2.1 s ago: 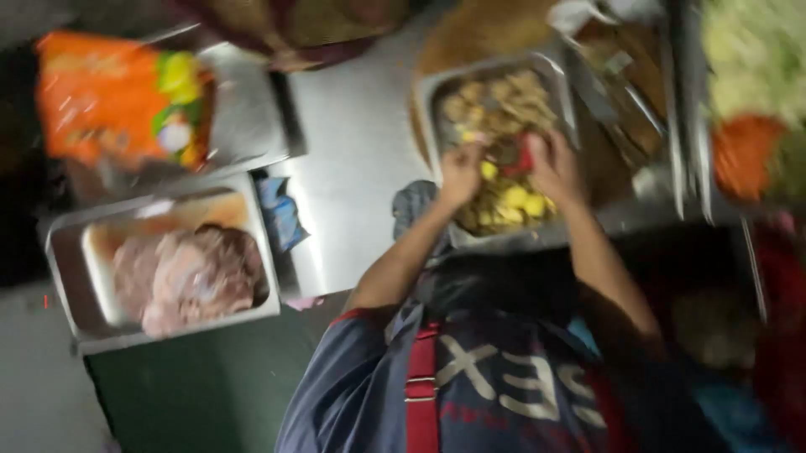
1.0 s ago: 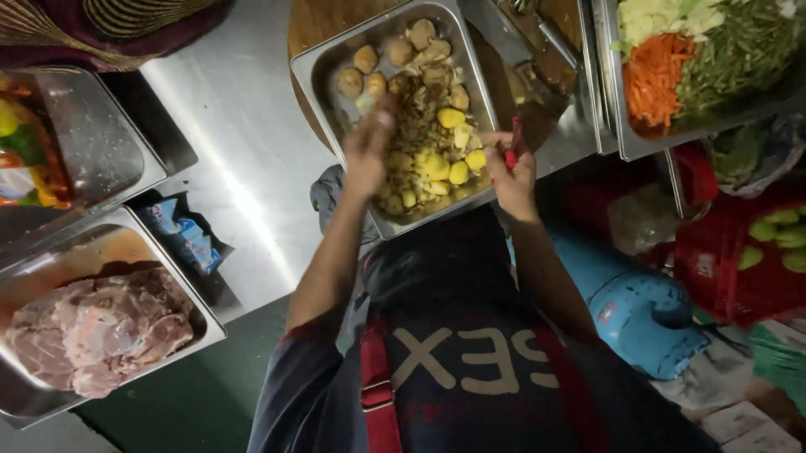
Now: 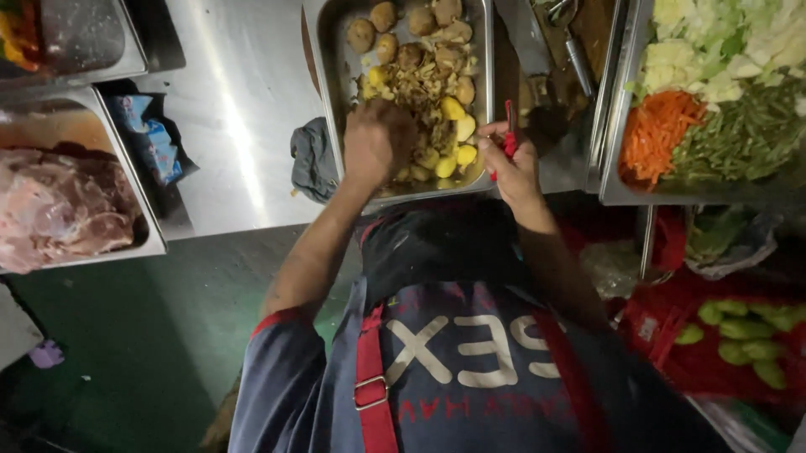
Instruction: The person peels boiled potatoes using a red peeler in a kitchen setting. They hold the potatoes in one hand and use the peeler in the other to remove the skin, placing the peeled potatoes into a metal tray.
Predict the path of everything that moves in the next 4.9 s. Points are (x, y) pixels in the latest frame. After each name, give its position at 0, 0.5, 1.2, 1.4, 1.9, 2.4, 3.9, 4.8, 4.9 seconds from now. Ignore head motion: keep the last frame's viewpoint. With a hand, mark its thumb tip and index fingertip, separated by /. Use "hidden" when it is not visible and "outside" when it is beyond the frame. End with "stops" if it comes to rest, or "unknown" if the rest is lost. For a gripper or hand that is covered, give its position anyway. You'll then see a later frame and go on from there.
red peeler: (510, 132) (521, 126) (485, 122) (454, 126) (425, 110) (421, 118) (413, 108) (401, 125) (404, 115)
left hand: (405, 127)/(403, 115) (392, 121)/(373, 95) (402, 114)/(405, 105) (392, 94)/(403, 82) (372, 101)/(383, 117) (376, 105)/(385, 76) (373, 73)/(378, 113) (364, 72)/(374, 107) (360, 74)/(376, 100)
right hand: (482, 141)/(481, 129) (498, 141)/(510, 119) (472, 138)/(474, 120) (469, 126)/(462, 147) (442, 73)/(458, 60) (432, 73)/(441, 64) (434, 66)/(436, 57) (413, 85)/(414, 76) (417, 67)/(428, 57)

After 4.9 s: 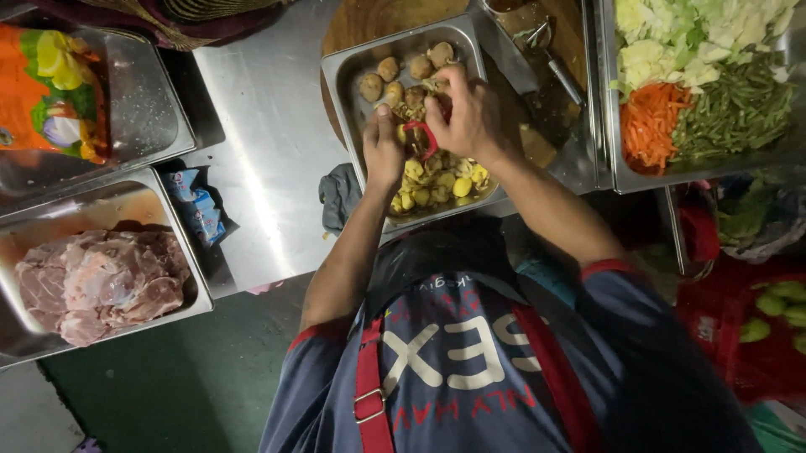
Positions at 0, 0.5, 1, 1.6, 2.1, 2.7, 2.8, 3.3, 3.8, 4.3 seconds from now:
red peeler: (422, 136) (420, 143) (430, 144) (428, 138) (419, 107) (465, 124) (463, 126) (470, 124) (464, 138) (441, 147)
small boiled potato: (403, 136) (408, 146) (408, 145) (412, 144) (403, 130) (454, 138) (452, 140) (428, 151) (422, 150) (419, 161)
left hand: (381, 106)/(397, 127) (385, 111)/(401, 134) (388, 114)/(395, 124) (388, 116)/(389, 109) (380, 105)/(383, 96) (435, 171)/(406, 115) (427, 166)/(428, 144) (428, 161)/(426, 138) (425, 155)/(420, 133) (425, 162)/(417, 137)
right hand: (428, 94)/(436, 84) (430, 105)/(431, 101) (432, 100)/(434, 95) (423, 97)/(426, 95) (428, 124)/(416, 98) (443, 152)/(458, 106) (444, 155)/(449, 128) (460, 139)/(456, 123) (462, 137)/(447, 133) (436, 121)/(444, 122)

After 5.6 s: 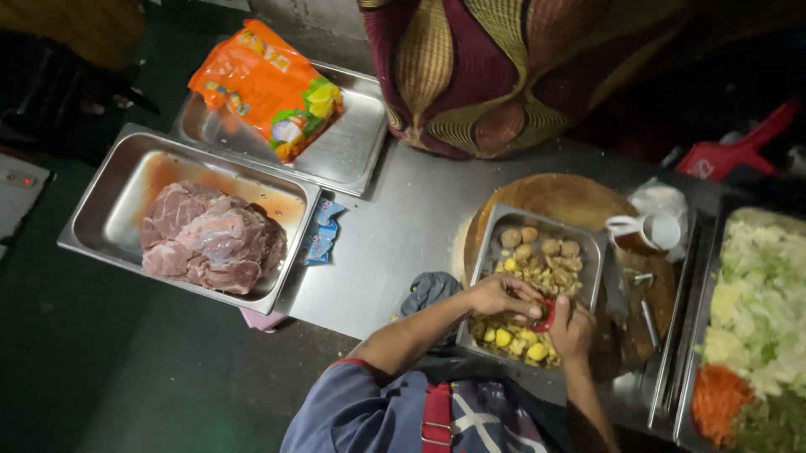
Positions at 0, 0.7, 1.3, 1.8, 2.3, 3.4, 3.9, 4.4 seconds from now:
red peeler: (545, 316) (551, 309) (542, 309) (550, 309) (540, 314) (556, 308) stops
small boiled potato: (533, 311) (531, 306) (530, 302) (535, 312) (535, 317) (527, 297) (530, 302) (520, 286)
left hand: (538, 314)/(540, 297) (541, 317)/(539, 301) (537, 328)/(543, 287) (530, 335)/(546, 280) (532, 333)/(552, 287) (526, 307)/(530, 290) (529, 316)/(533, 291) (524, 291)/(527, 273)

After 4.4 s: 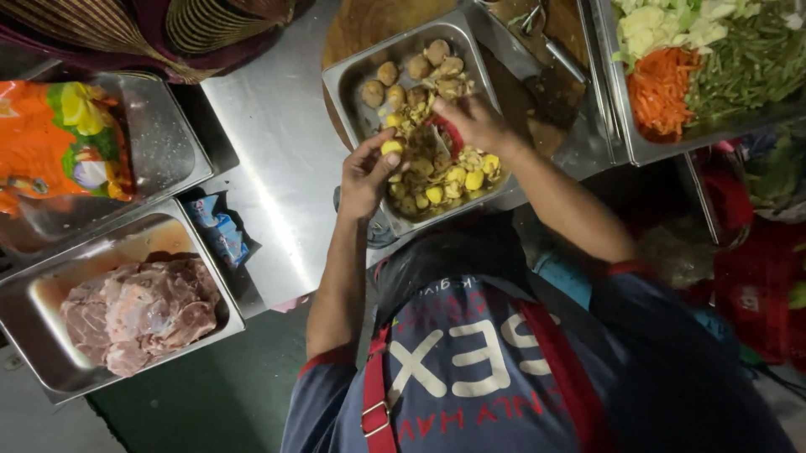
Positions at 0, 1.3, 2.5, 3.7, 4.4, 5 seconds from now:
red peeler: (447, 133) (530, 134) (458, 145) (434, 143) (434, 143) (425, 150)
small boiled potato: (392, 150) (508, 162) (414, 163) (413, 170) (413, 164) hidden
left hand: (397, 153)/(391, 130) (422, 196)/(417, 158) (414, 167)/(410, 149) (440, 168)/(430, 165) (432, 150)/(430, 156) (423, 154)/(421, 152)
right hand: (430, 111)/(458, 133) (515, 143)/(500, 143) (453, 160)/(456, 154) (436, 126)/(452, 139) (434, 128)/(457, 146) (429, 140)/(447, 152)

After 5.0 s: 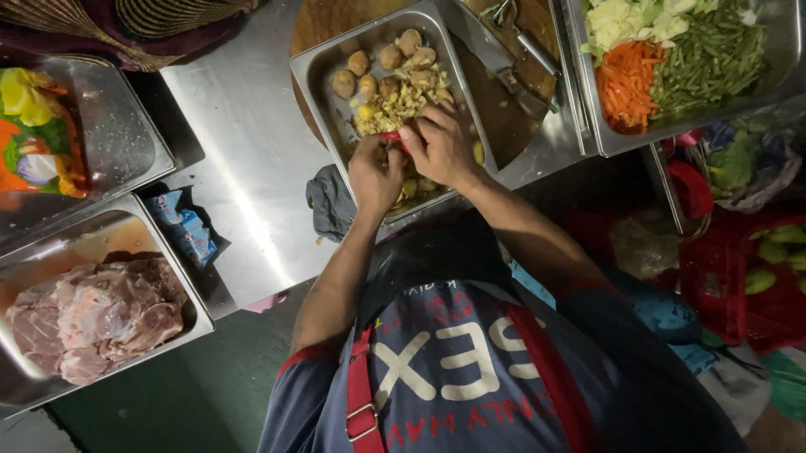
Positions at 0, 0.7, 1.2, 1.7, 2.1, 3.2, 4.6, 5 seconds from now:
red peeler: (395, 138) (434, 122) (421, 125) (392, 151) (390, 154) (408, 141) (408, 143) (441, 126)
small boiled potato: hidden hidden (368, 150) (385, 159) (389, 163) (393, 157) (389, 149) (388, 156)
left hand: (394, 143)/(393, 141) (379, 150)/(379, 163) (342, 131)/(373, 138) (361, 128)/(377, 142) (355, 135)/(367, 151) (368, 142)/(376, 117) (383, 134)/(397, 152) (389, 158)/(388, 141)
right hand: (399, 128)/(419, 141) (419, 143)/(431, 148) (420, 151)/(422, 136) (389, 117)/(405, 132) (387, 119)/(399, 136) (403, 122)/(426, 126) (385, 159)/(397, 150) (419, 135)/(432, 142)

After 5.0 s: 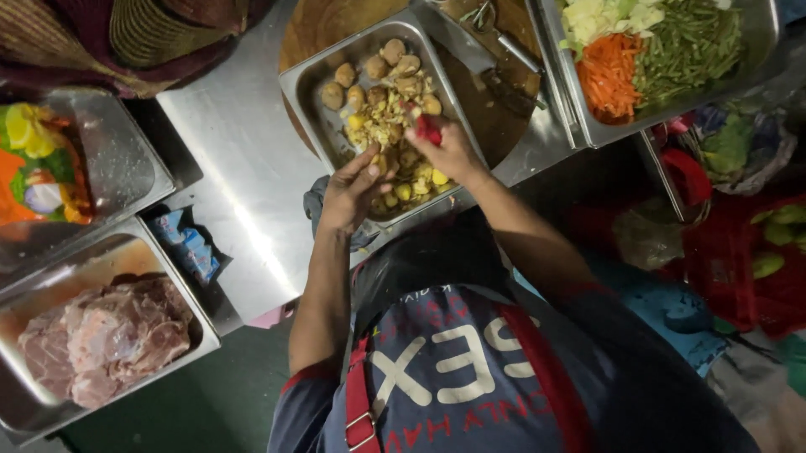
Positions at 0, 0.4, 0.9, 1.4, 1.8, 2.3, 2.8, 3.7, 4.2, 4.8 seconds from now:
red peeler: (428, 131) (411, 149) (401, 152) (405, 145) (400, 163) (397, 170) (410, 140) (407, 154) (398, 156) (404, 153)
small boiled potato: (379, 164) (381, 161) (382, 163) (382, 166) (390, 170) (387, 178) (382, 149) (379, 159) (378, 165) (383, 169)
left hand: (379, 165)/(378, 149) (382, 170)/(376, 148) (387, 174)/(375, 148) (389, 184)/(358, 126) (399, 191)/(366, 116) (394, 193)/(362, 111) (380, 156)/(379, 139) (387, 165)/(378, 140) (385, 177)/(364, 125) (392, 190)/(368, 125)
right hand: (407, 141)/(420, 147) (396, 125)/(425, 139) (389, 127)/(418, 139) (395, 121)/(425, 129) (380, 146)/(412, 149) (374, 156)/(415, 158) (400, 110)/(425, 129) (385, 127)/(418, 138) (379, 139)/(415, 148) (375, 136)/(418, 137)

